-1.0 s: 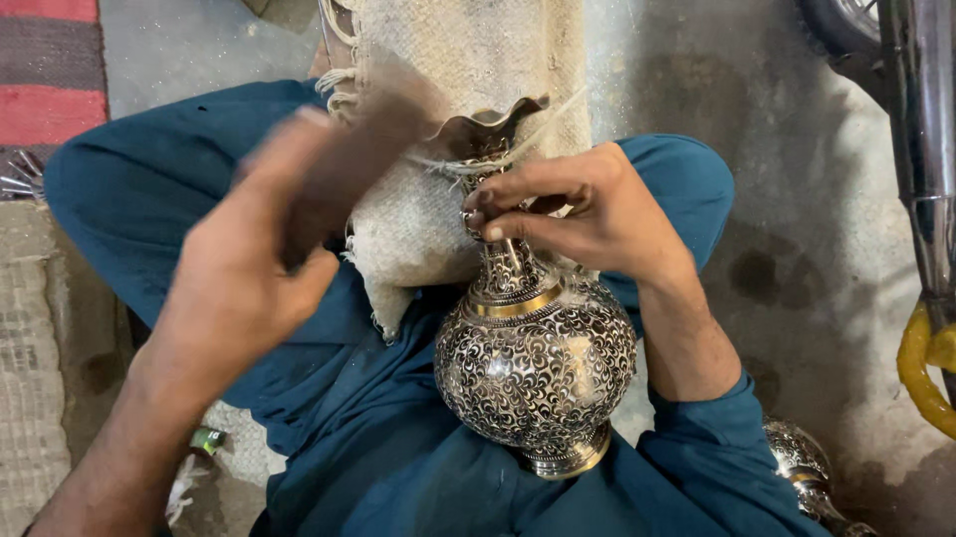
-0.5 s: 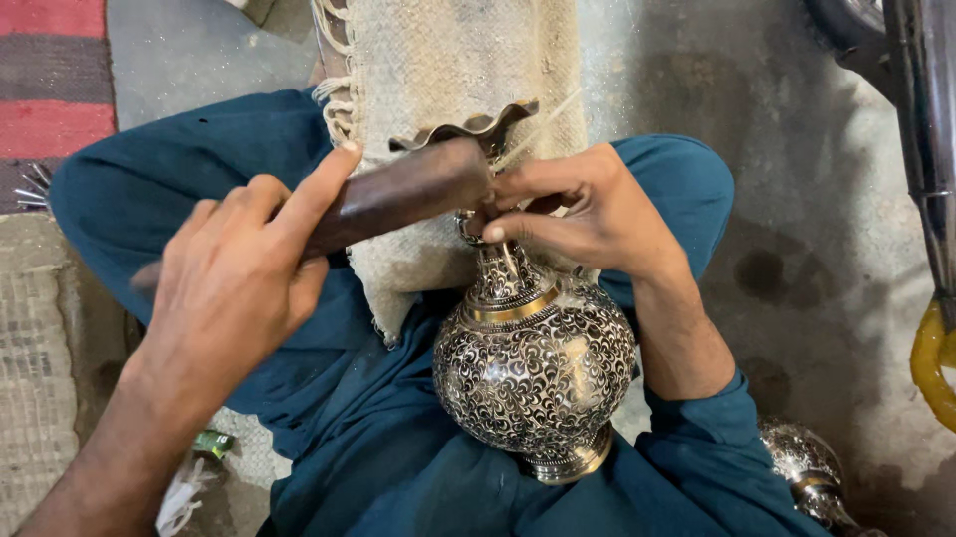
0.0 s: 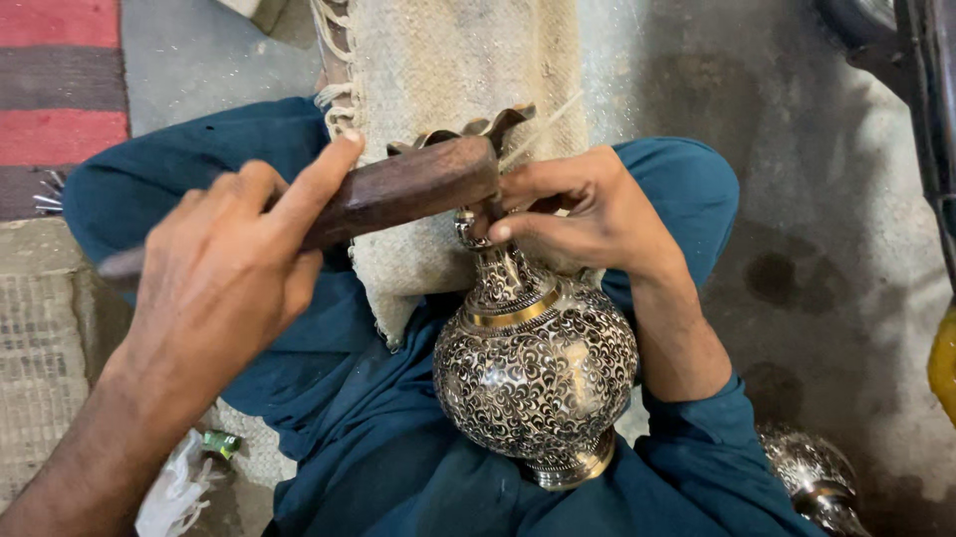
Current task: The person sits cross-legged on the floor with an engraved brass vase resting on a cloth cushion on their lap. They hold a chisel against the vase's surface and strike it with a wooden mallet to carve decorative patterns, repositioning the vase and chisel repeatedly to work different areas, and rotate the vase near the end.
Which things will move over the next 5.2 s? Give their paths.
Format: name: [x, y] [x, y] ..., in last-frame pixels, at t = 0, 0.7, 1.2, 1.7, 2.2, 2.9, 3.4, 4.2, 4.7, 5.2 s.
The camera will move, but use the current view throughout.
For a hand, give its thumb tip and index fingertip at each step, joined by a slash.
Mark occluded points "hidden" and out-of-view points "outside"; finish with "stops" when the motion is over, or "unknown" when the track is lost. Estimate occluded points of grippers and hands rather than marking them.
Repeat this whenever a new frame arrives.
dark wooden mallet: [311, 213] [320, 199] [338, 180] [270, 223] [276, 264] [317, 289] [333, 297] [328, 336] stops
small metal chisel: [493, 209] [502, 217] [505, 212] [576, 191] [469, 207] [515, 168] [601, 311] [690, 503] outside [638, 437]
left hand: [312, 245]/[343, 139] [319, 237]/[365, 124] [321, 212]/[370, 104] [296, 276]/[259, 171] [350, 295]/[301, 255] [361, 312]/[326, 240] [366, 315]/[344, 252] [346, 258]/[334, 236] [433, 174]/[436, 132] [427, 160]/[434, 149]
right hand: [502, 237]/[495, 208] [508, 231]/[495, 205] [519, 233]/[503, 200] [576, 199]/[573, 164] [473, 238]/[455, 198] [513, 182]/[505, 147] [582, 267]/[586, 220] outside/[560, 520] [516, 451]/[539, 429] [616, 428]/[631, 403]

